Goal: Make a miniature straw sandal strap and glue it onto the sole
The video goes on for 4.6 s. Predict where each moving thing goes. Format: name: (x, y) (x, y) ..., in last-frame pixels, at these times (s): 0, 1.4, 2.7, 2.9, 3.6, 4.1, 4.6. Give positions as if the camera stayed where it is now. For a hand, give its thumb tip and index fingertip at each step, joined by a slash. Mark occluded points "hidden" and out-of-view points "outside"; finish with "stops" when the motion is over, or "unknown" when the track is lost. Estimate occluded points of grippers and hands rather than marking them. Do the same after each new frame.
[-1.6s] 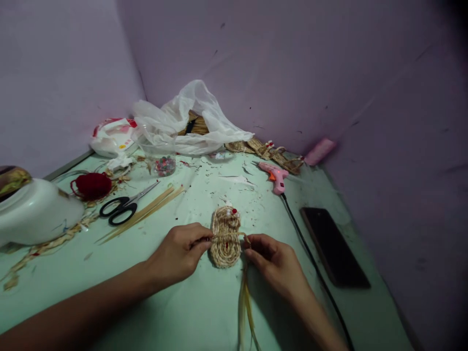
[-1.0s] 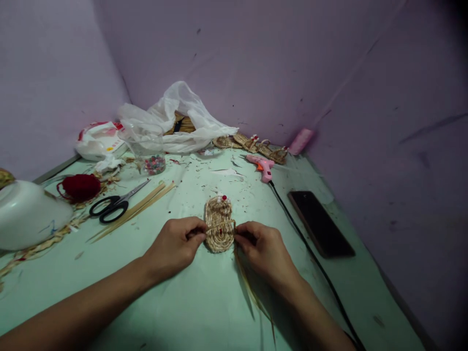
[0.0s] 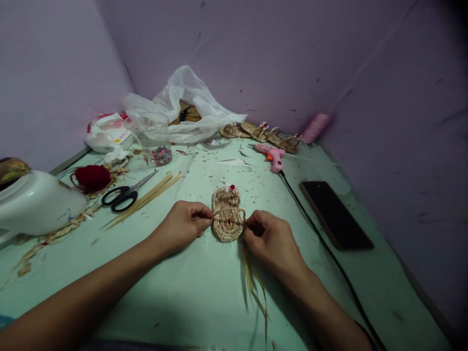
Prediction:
braided straw strap with red tie: (228, 210) (229, 218) (229, 218) (228, 217) (229, 215) (233, 222) (231, 230)
frayed straw tail piece: (250, 278) (262, 286) (262, 289) (263, 289) (274, 289) (287, 298) (289, 297)
left hand: (211, 223)/(214, 224) (210, 226)/(212, 230) (209, 226)/(210, 231) (209, 226)/(210, 231) (208, 224)/(213, 222) (225, 236)/(244, 235) (223, 234)/(234, 237)
right hand: (252, 230)/(247, 232) (250, 231)/(244, 231) (250, 230)/(244, 231) (250, 231)/(245, 231) (249, 229)/(243, 227) (240, 249)/(241, 245) (237, 244)/(238, 247)

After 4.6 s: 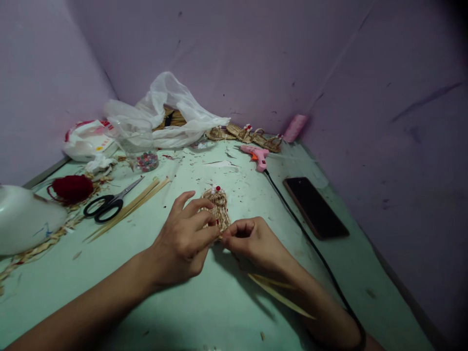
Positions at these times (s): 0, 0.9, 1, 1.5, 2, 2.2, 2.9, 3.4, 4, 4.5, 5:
braided straw strap with red tie: (218, 230) (216, 236) (218, 235) (198, 215) (207, 190) (211, 177) (204, 181) (194, 194) (199, 190) (196, 209) (196, 224)
black-handled scissors: (112, 202) (112, 202) (112, 202) (105, 202) (115, 163) (166, 209) (210, 241) (209, 248) (208, 252) (208, 253) hidden
frayed straw tail piece: (272, 289) (271, 285) (274, 291) (258, 275) (265, 269) (256, 265) (253, 274) hidden hidden hidden hidden
left hand: (210, 235)/(220, 237) (201, 234)/(213, 234) (203, 233)/(214, 236) (101, 196)/(108, 193) (121, 191)/(127, 169) (168, 215)/(173, 190) (207, 254)/(211, 258) (209, 265)/(216, 273) (209, 279)/(212, 280) (207, 281)/(216, 277) unknown
right hand: (224, 243)/(225, 246) (221, 246)/(221, 249) (223, 243)/(222, 248) (221, 235)/(222, 241) (228, 218)/(229, 226) (231, 210)/(229, 218) (224, 219)/(228, 229) (222, 228)/(225, 236) (226, 231)/(219, 243) (227, 231)/(217, 243) (255, 196)/(252, 190)

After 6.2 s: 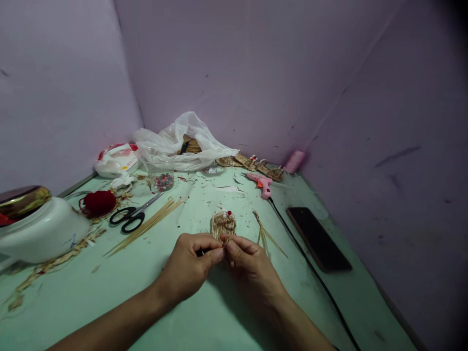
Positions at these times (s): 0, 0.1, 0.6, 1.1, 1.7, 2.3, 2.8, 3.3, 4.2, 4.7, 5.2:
braided straw strap with red tie: (216, 237) (217, 239) (221, 273) (222, 288) (233, 278) (238, 271) (239, 267) (255, 262) (231, 254) (225, 262) (237, 258)
red yarn ball: (99, 203) (99, 203) (99, 203) (99, 203) (127, 193) (164, 181) (213, 231) (190, 213) (140, 202) stops
left hand: (225, 252)/(227, 267) (226, 252)/(231, 267) (222, 270)/(233, 258) (220, 275)/(222, 284) (126, 198)/(126, 195) (154, 175)/(168, 174) (210, 228)/(224, 221) (189, 214)/(193, 204) (232, 250)/(242, 244) (219, 250)/(222, 261) (227, 245)/(230, 240)
right hand: (228, 242)/(222, 237) (228, 242)/(220, 241) (223, 269)/(221, 291) (222, 278)/(221, 293) (232, 262)/(230, 276) (239, 246)/(235, 257) (237, 239)/(231, 247) (255, 230)/(249, 231) (234, 245)/(231, 255) (225, 253)/(222, 262) (235, 244)/(235, 250)

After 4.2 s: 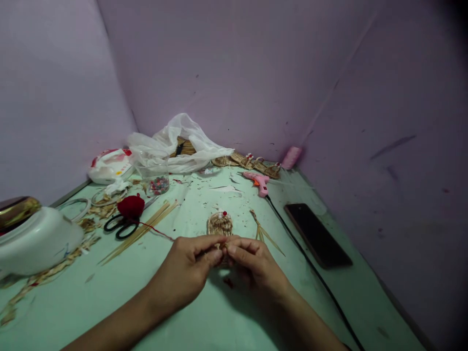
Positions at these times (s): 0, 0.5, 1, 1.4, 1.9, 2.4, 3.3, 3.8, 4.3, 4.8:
braided straw strap with red tie: (227, 255) (220, 264) (234, 260) (242, 258) (239, 258) (225, 264) (216, 270) (210, 280) (220, 263) (227, 256)
left hand: (225, 253)/(236, 245) (212, 252)/(216, 263) (220, 247)/(224, 242) (210, 252)/(217, 251) (211, 244)/(213, 250) (210, 249)/(213, 255) (206, 257)/(206, 267) (219, 256)/(214, 263) (213, 263)/(211, 273) (221, 258)/(224, 269)
right hand: (227, 247)/(225, 257) (218, 256)/(216, 265) (229, 246)/(229, 252) (238, 234)/(237, 240) (234, 236)/(231, 242) (218, 245)/(220, 255) (217, 266)/(215, 282) (214, 276)/(215, 293) (221, 270)/(225, 285) (228, 245)/(227, 258)

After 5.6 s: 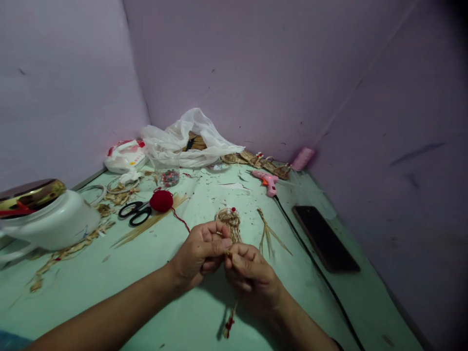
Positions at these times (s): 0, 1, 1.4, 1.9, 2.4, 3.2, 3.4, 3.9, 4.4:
braided straw strap with red tie: (234, 292) (219, 291) (226, 297) (216, 286) (218, 287) (227, 292) stops
left hand: (234, 241)/(227, 243) (225, 236)/(219, 243) (221, 246)/(219, 249) (220, 246)/(223, 248) (220, 246)/(221, 245) (219, 254)/(219, 264) (223, 255)/(219, 269) (220, 250)/(224, 256) (220, 251)/(225, 257)
right hand: (234, 255)/(230, 266) (247, 234)/(241, 236) (231, 254)/(225, 252) (234, 253)/(228, 259) (230, 254)/(230, 258) (225, 253)/(220, 254) (232, 255)/(223, 257) (235, 254)/(229, 258) (232, 252)/(233, 258)

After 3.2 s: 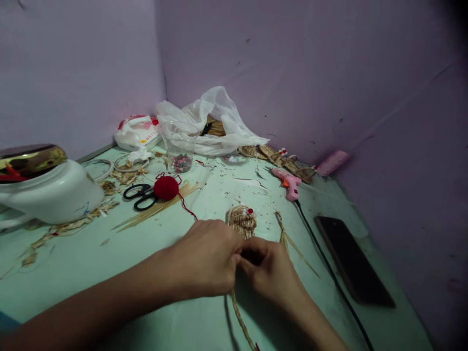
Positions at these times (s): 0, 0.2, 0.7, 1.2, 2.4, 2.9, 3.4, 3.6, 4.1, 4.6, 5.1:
braided straw strap with red tie: (236, 307) (236, 308) (234, 303) (232, 303) (226, 304) (237, 298) (239, 299) (237, 301) (238, 297) (231, 294) (232, 294)
left hand: (232, 260)/(230, 272) (236, 262)/(230, 278) (231, 253)/(235, 260) (231, 254)/(237, 264) (230, 254)/(236, 258) (235, 253)/(233, 252) (227, 260)/(232, 262) (233, 260)/(235, 263) (234, 245)/(239, 244) (228, 251)/(234, 260) (225, 251)/(228, 256)
right hand: (236, 258)/(230, 257) (243, 261)/(234, 261) (246, 260)/(240, 264) (244, 258)/(244, 265) (238, 255)/(239, 252) (239, 252)/(237, 255) (235, 258)/(228, 253) (235, 260)/(228, 253) (241, 256)/(236, 261) (241, 258)/(236, 265) (241, 259)/(234, 267)

